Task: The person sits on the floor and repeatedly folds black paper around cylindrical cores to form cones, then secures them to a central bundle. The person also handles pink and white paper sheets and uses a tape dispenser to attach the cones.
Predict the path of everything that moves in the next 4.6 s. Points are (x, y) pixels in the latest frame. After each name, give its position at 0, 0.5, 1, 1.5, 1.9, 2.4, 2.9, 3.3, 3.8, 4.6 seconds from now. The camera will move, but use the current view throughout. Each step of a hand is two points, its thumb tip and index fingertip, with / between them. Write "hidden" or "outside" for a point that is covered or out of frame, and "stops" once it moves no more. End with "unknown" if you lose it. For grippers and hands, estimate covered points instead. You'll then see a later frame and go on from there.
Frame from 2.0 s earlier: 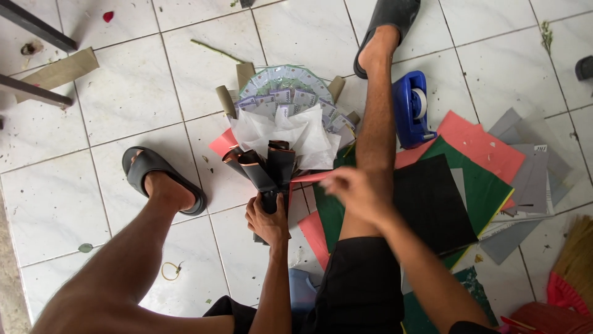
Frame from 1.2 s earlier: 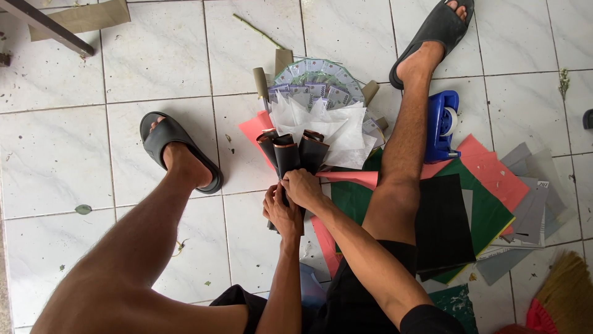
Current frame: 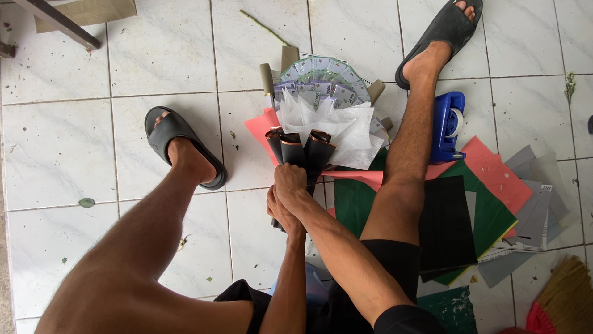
money bouquet wrapped in black, white and pink paper: (308, 135) (309, 134) (310, 135) (307, 135) (310, 136) (311, 135) (314, 136) (313, 136) (318, 137) (302, 119)
left hand: (299, 193)/(282, 182) (296, 194)/(287, 185) (297, 193)/(285, 181) (291, 188)/(285, 180) (291, 189)/(285, 180) (292, 187)/(288, 182) (288, 189)/(276, 180) (287, 186)/(275, 179) (303, 180)/(293, 181) (306, 176)/(292, 179)
right hand: (284, 179)/(283, 183) (288, 176)/(288, 181) (289, 181)/(291, 182) (300, 186)/(301, 183) (308, 192)/(289, 182) (311, 191)/(300, 183) (319, 207)/(310, 196) (316, 203)/(315, 198) (305, 188)/(315, 184) (313, 177)/(321, 168)

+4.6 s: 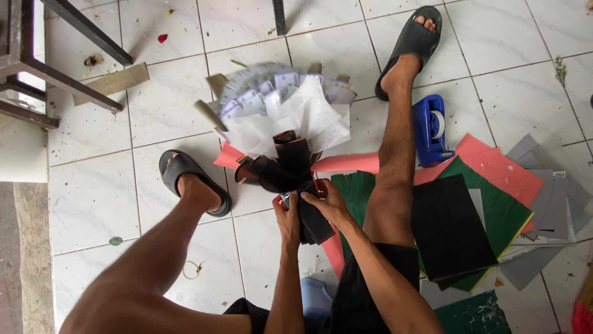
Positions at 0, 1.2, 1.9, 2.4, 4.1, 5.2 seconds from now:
money bouquet wrapped in black, white and pink paper: (284, 141) (284, 169) (285, 168) (278, 169) stops
black paper sheet with copper edge: (448, 225) (448, 225) (448, 225) (442, 223) (443, 236) (447, 252)
left hand: (296, 191)/(287, 196) (293, 210)/(283, 216) (318, 197)/(315, 181) (330, 206)/(326, 191) outside/(70, 315) (201, 329)/(202, 309)
right hand: (302, 192)/(312, 183) (322, 178)/(332, 173) (349, 176)/(348, 170) (455, 246)/(479, 242) (400, 74)/(429, 43) (445, 304)/(451, 288)

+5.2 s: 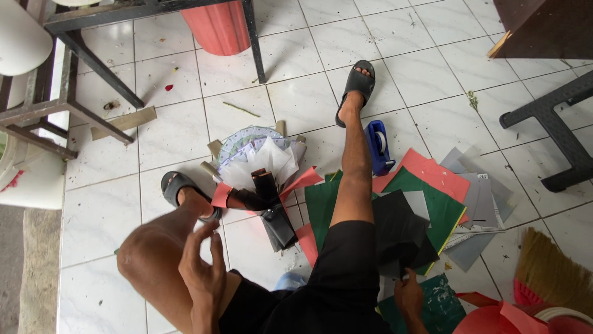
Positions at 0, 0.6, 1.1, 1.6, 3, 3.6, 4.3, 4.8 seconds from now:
black paper sheet with copper edge: (400, 241) (399, 238) (413, 234) (411, 220) (344, 194) (345, 201) (314, 208) (294, 238)
left hand: (211, 237)/(212, 226) (263, 238)/(265, 227) (325, 229)/(329, 222) (394, 229)/(385, 183) (322, 226)/(318, 206) (314, 231)/(316, 228) (313, 235)/(318, 231) (271, 224)/(278, 217)
right hand: (402, 282)/(407, 271) (378, 214)/(383, 206) (453, 225)/(454, 227) (449, 214)/(446, 208) (364, 227)/(358, 219) (368, 222)/(370, 212) (346, 196)/(344, 172) (314, 192)/(299, 205)

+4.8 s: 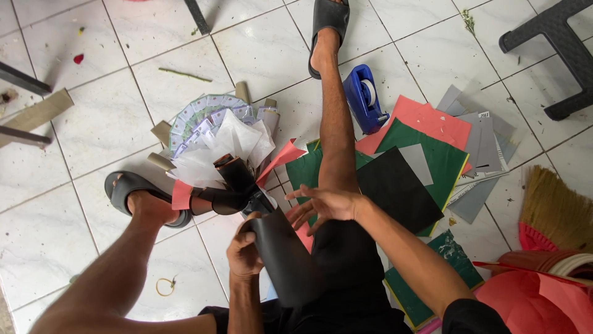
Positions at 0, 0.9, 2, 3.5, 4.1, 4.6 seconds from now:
black paper sheet with copper edge: (285, 257) (276, 234) (307, 196) (275, 231) (331, 213) (349, 213)
left hand: (252, 237)/(260, 224) (243, 217)/(246, 206) (243, 204)/(245, 217) (250, 241)/(222, 213) (298, 234)/(305, 238) (336, 232)/(343, 220)
right hand: (301, 187)/(285, 200) (308, 201)/(304, 196) (372, 185)/(375, 190) (296, 245)/(311, 242) (372, 224)/(365, 223) (372, 228)/(366, 227)

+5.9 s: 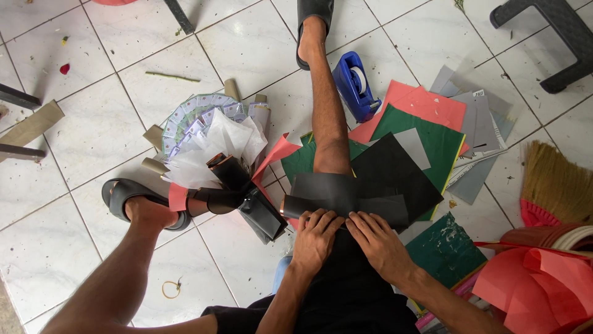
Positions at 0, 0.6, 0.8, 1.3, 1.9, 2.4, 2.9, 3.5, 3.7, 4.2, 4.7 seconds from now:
left hand: (334, 226)/(341, 217) (318, 218)/(326, 214) (320, 217)/(327, 213) (324, 210)/(333, 206) (319, 190)/(324, 180) (317, 204)/(322, 193) (302, 192)/(301, 189) (296, 184)/(290, 183) (317, 183)/(313, 164) (324, 193)/(326, 185) (331, 205)/(330, 206)
right hand: (359, 238)/(347, 222) (381, 228)/(370, 222) (375, 223)/(363, 215) (394, 210)/(382, 202) (371, 188)/(369, 181) (379, 182)/(372, 177) (376, 189)/(371, 183) (371, 200)/(375, 202) (372, 200)/(365, 194) (375, 199)/(365, 192) (366, 222)/(369, 211)

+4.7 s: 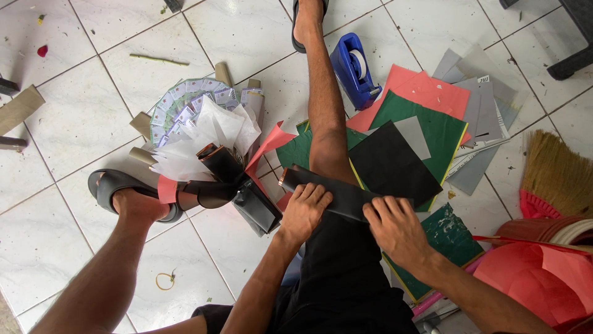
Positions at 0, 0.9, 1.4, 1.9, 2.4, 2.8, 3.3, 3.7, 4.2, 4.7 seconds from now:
black paper sheet with copper edge: (345, 198) (315, 199) (256, 205) (243, 209) (239, 210) (248, 164) (250, 178) (255, 184) stops
left hand: (330, 200)/(327, 200) (302, 193)/(304, 188) (243, 186)/(246, 185) (218, 189)/(224, 190) (211, 193)/(212, 190) (234, 140)/(229, 146) (183, 185)/(172, 183) (246, 196)/(238, 201) (240, 189)/(235, 191) (251, 195)/(249, 188)
right hand: (365, 218)/(368, 207) (326, 223)/(332, 215) (272, 229)/(286, 228) (273, 232)/(282, 232) (260, 227)/(266, 227) (252, 182)/(254, 176) (249, 183)/(250, 177) (253, 187)/(256, 181) (254, 178)/(259, 175) (254, 182)/(259, 180)

